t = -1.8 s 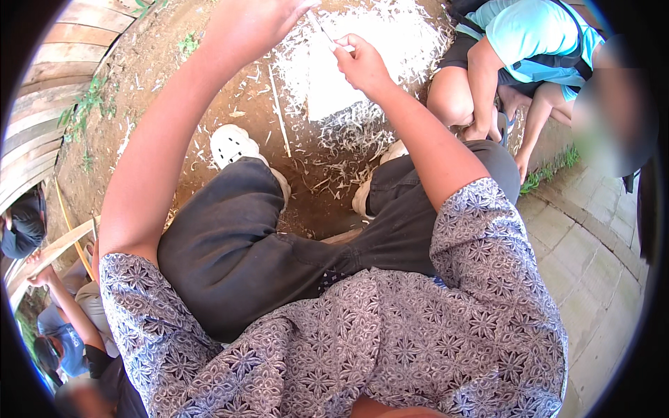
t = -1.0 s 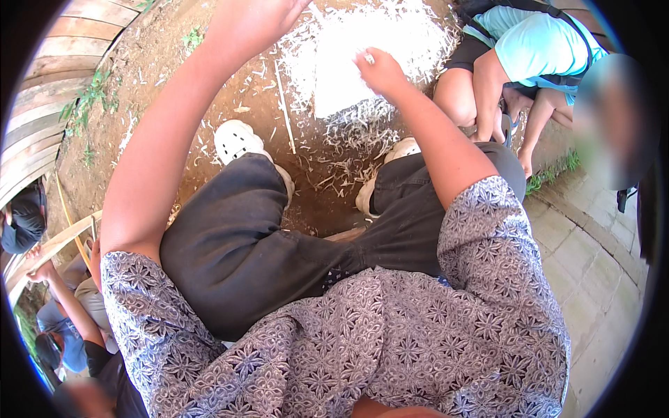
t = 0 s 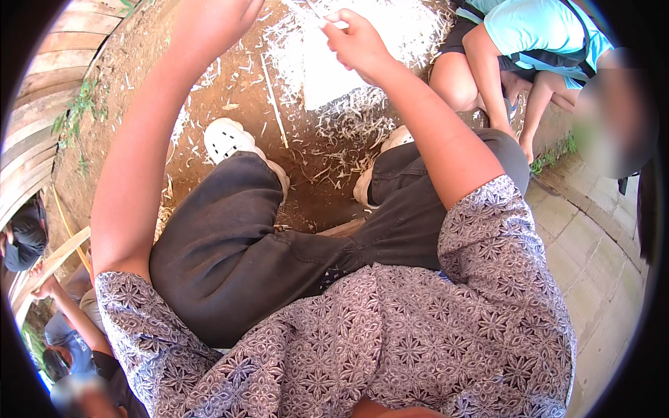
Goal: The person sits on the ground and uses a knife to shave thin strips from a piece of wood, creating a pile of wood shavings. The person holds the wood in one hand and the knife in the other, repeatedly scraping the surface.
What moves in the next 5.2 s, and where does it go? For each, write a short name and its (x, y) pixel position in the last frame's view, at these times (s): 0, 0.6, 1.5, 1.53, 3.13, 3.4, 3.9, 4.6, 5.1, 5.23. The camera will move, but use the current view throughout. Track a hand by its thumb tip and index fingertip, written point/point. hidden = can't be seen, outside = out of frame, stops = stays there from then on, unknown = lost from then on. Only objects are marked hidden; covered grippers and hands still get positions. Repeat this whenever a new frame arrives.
knife with wooden handle: (322, 19) (320, 21) (358, 41) (358, 41) (339, 40) (334, 15) (342, 25) (320, 10) (337, 26) (317, 19)
right hand: (324, 29)/(326, 27) (320, 26)/(322, 27) (345, 45)/(348, 45) (347, 44)/(350, 44) (323, 35)/(326, 34) (335, 25)/(336, 24) (336, 33)/(338, 33) (322, 19)/(323, 19) (333, 33)/(336, 31) (321, 29)/(324, 26)

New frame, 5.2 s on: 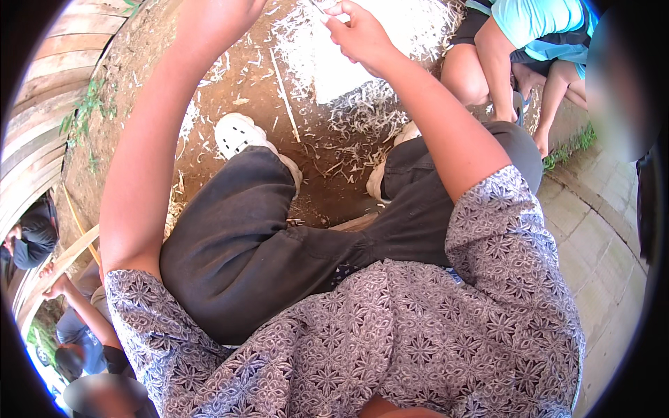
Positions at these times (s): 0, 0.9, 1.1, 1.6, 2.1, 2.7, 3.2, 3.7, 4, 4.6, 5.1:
knife with wooden handle: (324, 13) (367, 41) (344, 7) (340, 29) (323, 6) (339, 40) (370, 50) (338, 19) (345, 7) (370, 44) (348, 30)
thin pale wood strip: (308, 6) hidden hidden (312, 2) (312, 4) outside outside outside outside outside outside
right hand: (329, 23)/(332, 19) (358, 42)/(361, 43) (346, 13)/(348, 14) (337, 36)/(339, 32) (322, 11)/(324, 12) (331, 28)/(331, 32) (359, 48)/(362, 40) (337, 29)/(340, 26) (343, 21)/(345, 20) (357, 46)/(361, 43) (348, 41)/(351, 40)

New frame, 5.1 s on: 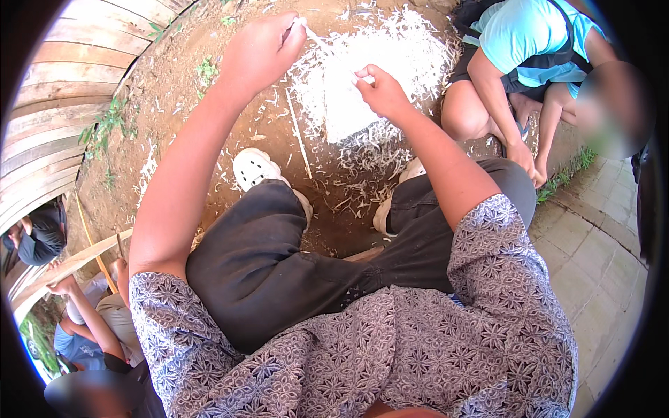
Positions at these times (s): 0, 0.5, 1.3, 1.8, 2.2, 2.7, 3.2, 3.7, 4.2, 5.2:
knife with wooden handle: (358, 75) (341, 62) (364, 71) (370, 90) (336, 54) (330, 46) (340, 41) (355, 72) (368, 79) (351, 88)
left hand: (302, 26)/(288, 36) (295, 32)/(281, 45) (301, 30)/(286, 41) (298, 25)/(281, 42) (303, 28)/(284, 44) (300, 26)/(282, 42) (296, 23)/(277, 40) (299, 26)/(282, 39) (286, 23)/(275, 27) (290, 27)/(281, 33)
right hand: (357, 86)/(360, 84) (341, 72)/(340, 70) (363, 79)/(363, 79) (363, 87)/(366, 88) (341, 66)/(343, 66) (333, 53)/(336, 57) (341, 56)/(343, 58) (354, 81)/(353, 77) (362, 84)/(362, 84) (347, 84)/(348, 87)

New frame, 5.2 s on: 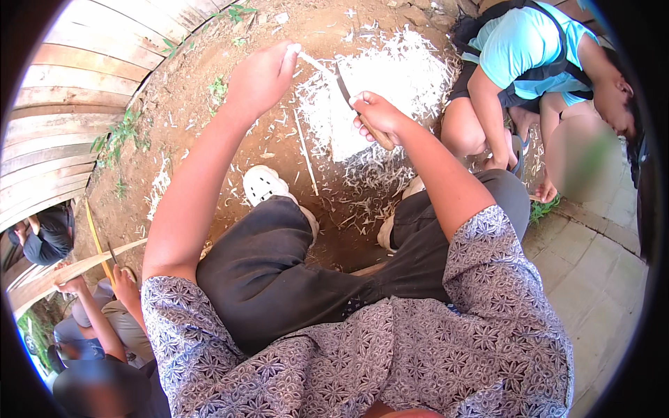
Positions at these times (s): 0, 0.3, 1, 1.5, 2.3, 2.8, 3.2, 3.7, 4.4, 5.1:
knife with wooden handle: (353, 107) (343, 82) (359, 90) (349, 96) (353, 108) (350, 101) (343, 89) (360, 106) (349, 109) (343, 94)
left hand: (295, 50)/(287, 55) (307, 49)/(300, 52) (328, 57)/(319, 58) (313, 44)/(303, 50) (311, 44)/(300, 54) (312, 45)/(302, 51) (309, 46)/(300, 56) (305, 44)/(296, 54) (298, 43)/(288, 51) (307, 37)/(300, 45)
right hand: (350, 103)/(351, 106) (345, 96)/(345, 80) (360, 107)/(360, 89) (351, 110)/(351, 95) (357, 117)/(355, 109) (353, 115)/(353, 98) (347, 111)/(347, 91) (356, 118)/(356, 100) (349, 117)/(347, 115) (347, 113)/(350, 98)

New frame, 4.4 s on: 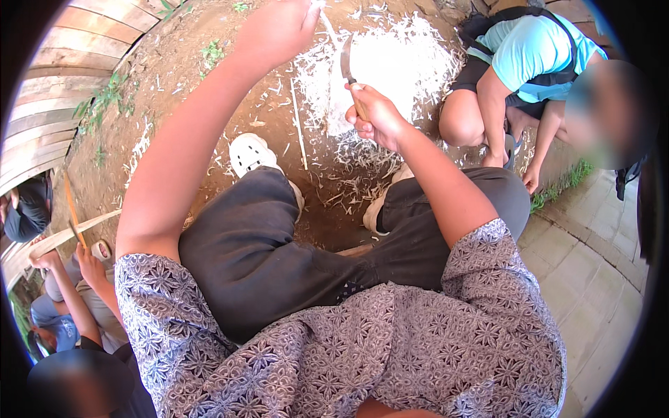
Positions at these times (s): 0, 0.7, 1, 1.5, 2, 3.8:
knife with wooden handle: (352, 83) (349, 66) (352, 66) (354, 74) (350, 44) (352, 75)
thin pale wood strip: (332, 36) (330, 48) (329, 48) (328, 45) (325, 50) (333, 48)
left hand: (314, 7)/(300, 14) (327, 1)/(316, 9) (317, 5)/(306, 16) (311, 7)/(299, 18) (311, 9)/(298, 21) (324, 24)/(309, 30)
right hand: (352, 90)/(349, 90) (352, 86)/(356, 72) (355, 82)/(360, 66) (355, 84)/(359, 74) (352, 68)/(359, 51) (352, 95)/(356, 82)

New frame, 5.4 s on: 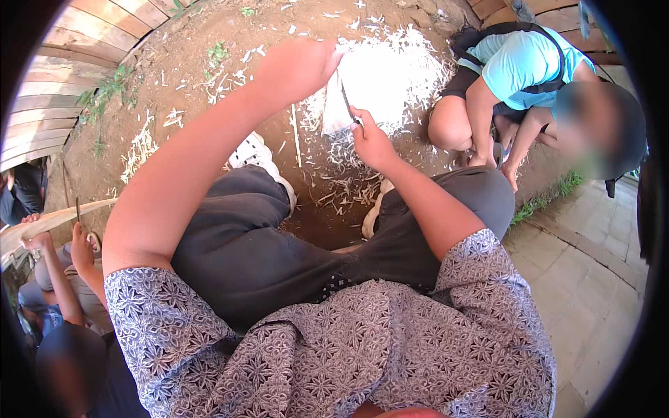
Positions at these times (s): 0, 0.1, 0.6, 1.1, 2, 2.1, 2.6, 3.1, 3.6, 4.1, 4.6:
knife with wooden handle: (351, 113) (355, 117) (349, 107) (360, 97) (356, 82) (356, 83) (354, 91) (357, 115) (358, 114) (355, 117) (341, 88)
thin pale wood strip: (334, 80) (336, 78) (324, 85) (326, 84) (350, 69) (348, 67) (341, 88) (344, 91) (335, 82) (326, 68) (336, 78)
left hand: (340, 54)/(322, 57) (341, 56)/(324, 57) (324, 49)/(305, 56) (329, 47)/(308, 57) (349, 72)/(328, 73) (344, 70)/(324, 71) (339, 65)/(322, 58) (345, 59)/(321, 61) (325, 51)/(304, 56) (312, 55)/(294, 58) (324, 60)/(309, 62)
right hand: (352, 126)/(353, 110) (358, 128)/(357, 113) (348, 115)/(348, 100) (359, 108)/(360, 92) (346, 91)/(348, 96) (349, 95)/(352, 99) (352, 100)/(354, 82) (355, 124)/(357, 107) (356, 124)/(358, 108) (356, 127)/(356, 119) (343, 97)/(343, 84)

